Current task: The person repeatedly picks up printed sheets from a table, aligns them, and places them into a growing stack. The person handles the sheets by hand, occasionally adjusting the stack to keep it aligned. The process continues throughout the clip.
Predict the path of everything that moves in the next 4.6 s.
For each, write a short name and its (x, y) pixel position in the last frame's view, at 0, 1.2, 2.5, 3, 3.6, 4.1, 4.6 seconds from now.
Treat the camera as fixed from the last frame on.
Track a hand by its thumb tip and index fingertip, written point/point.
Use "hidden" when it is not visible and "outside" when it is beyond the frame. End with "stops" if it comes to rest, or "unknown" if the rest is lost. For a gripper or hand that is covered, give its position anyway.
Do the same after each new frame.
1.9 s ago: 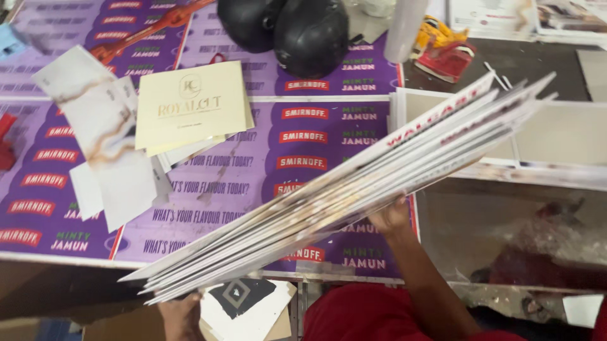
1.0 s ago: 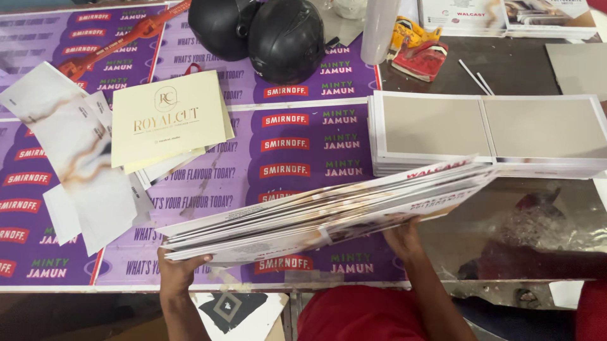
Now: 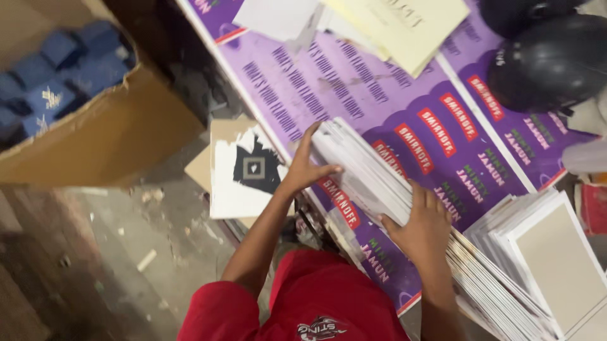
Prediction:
bundle of printed Walcast covers: (446, 242) (455, 255) (461, 271) (470, 273) (464, 277) (429, 264) (436, 262)
left hand: (339, 169)/(318, 122) (327, 122)/(350, 109) (347, 119)/(365, 109) (348, 120)/(366, 109) (341, 117)/(372, 123) (322, 150)/(335, 149) (327, 141)/(348, 144)
right hand: (383, 219)/(412, 181) (383, 220)/(418, 174) (379, 222)/(421, 183) (382, 221)/(423, 183) (383, 223)/(413, 193) (377, 227)/(402, 209) outside/(526, 330)

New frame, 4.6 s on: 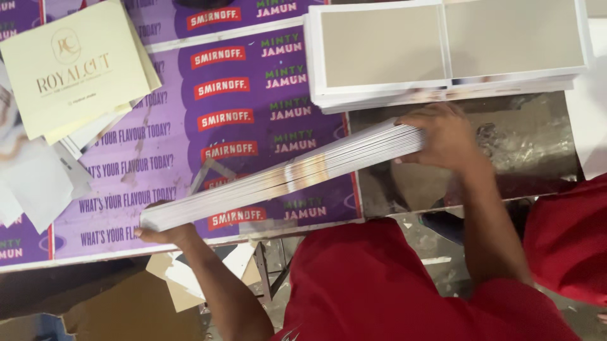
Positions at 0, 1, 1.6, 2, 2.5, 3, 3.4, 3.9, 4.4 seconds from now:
bundle of printed Walcast covers: (292, 176) (292, 171) (280, 216) (283, 186) (273, 187) (280, 192) (276, 195) (282, 248) (315, 275)
left hand: (129, 229)/(152, 201) (115, 226)/(129, 189) (139, 207)/(153, 189) (120, 217)/(133, 191) (114, 227)/(126, 205) (149, 224)/(154, 206) (176, 228)/(164, 202) (169, 313)/(161, 292) outside
right hand: (394, 166)/(395, 123) (403, 150)/(409, 136) (398, 167)/(400, 148) (407, 171)/(419, 148) (397, 174)/(407, 150) (377, 194)/(386, 173) (368, 193)/(379, 162) (382, 212)/(385, 200) (346, 179)/(335, 166)

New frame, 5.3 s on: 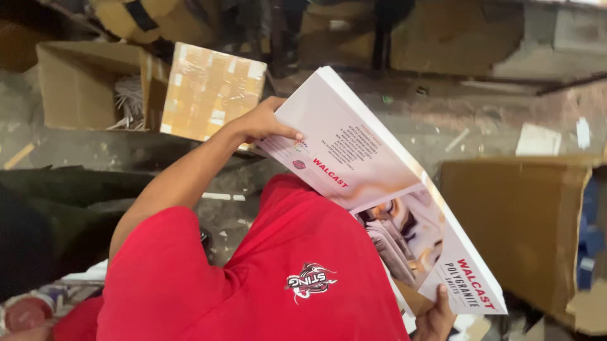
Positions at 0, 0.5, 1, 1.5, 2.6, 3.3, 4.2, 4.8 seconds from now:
bundle of printed Walcast covers: (384, 194) outside outside outside outside hidden hidden hidden
left hand: (299, 141)/(302, 119) outside outside outside (358, 58)/(343, 46) (344, 225)/(338, 229) (324, 302)/(331, 295) outside
right hand: (443, 288)/(451, 276) outside outside outside outside (298, 172)/(275, 174) outside outside

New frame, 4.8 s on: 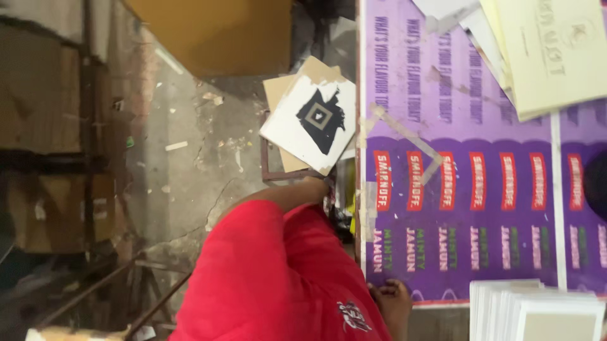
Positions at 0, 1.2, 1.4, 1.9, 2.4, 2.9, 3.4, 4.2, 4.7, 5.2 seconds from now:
printed Walcast cover sheet: (560, 322) (560, 322) (560, 322) outside (516, 329) (401, 208) (441, 230) (392, 183) (395, 203) (395, 203)
left hand: (324, 207)/(324, 200) (461, 287)/(444, 274) (517, 304)/(519, 268) (491, 295)/(498, 273) (460, 203)/(468, 193) (399, 80)/(404, 85) (398, 128)/(400, 142) (367, 237)/(365, 248) (473, 295)/(485, 283) (493, 299)/(499, 281)
right hand: (371, 285)/(383, 282) outside outside outside outside (469, 317)/(459, 265) (457, 249)/(453, 236) (379, 203)/(407, 188) (460, 306)/(513, 338) (466, 315)/outside

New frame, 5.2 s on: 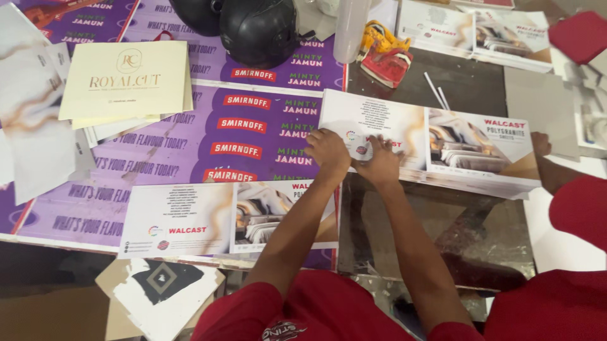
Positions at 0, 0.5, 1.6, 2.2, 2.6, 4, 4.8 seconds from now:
printed Walcast cover sheet: (426, 142) (427, 140) (334, 124) (232, 220) stops
left hand: (335, 139)/(321, 132) (332, 130)/(323, 133) (173, 157)/(180, 155) (123, 241)/(113, 241) (278, 163)/(276, 160) (339, 125)/(326, 130) (313, 145)/(310, 142)
right hand: (349, 163)/(371, 133) (351, 144)/(369, 141) (448, 168)/(456, 163) (342, 240)/(334, 232) (357, 221)/(361, 214) (359, 172)/(378, 150) (360, 167)/(379, 159)

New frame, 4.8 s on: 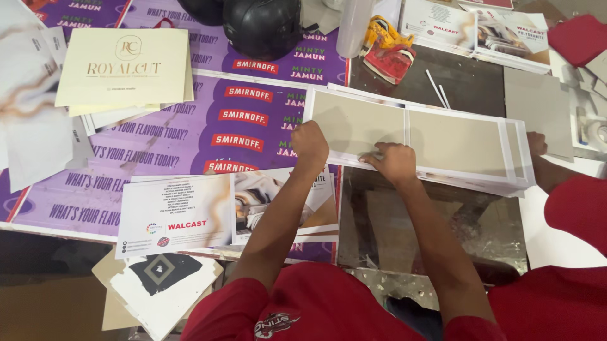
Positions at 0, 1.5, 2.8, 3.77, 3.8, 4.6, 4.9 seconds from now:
printed Walcast cover sheet: (406, 137) (392, 127) (393, 138) (300, 138) (284, 147) (207, 225) (233, 206)
printed Walcast cover sheet: hidden (382, 106) (532, 88) hidden hidden (401, 119) (351, 140)
left hand: (312, 136)/(309, 133) (393, 163)/(385, 140) (357, 134)/(356, 109) (241, 166)/(243, 166) (226, 179)/(230, 178) (173, 234)/(169, 242) (216, 222)/(179, 244)
right hand: (359, 159)/(378, 152) (382, 161)/(404, 130) outside/(600, 98) unknown

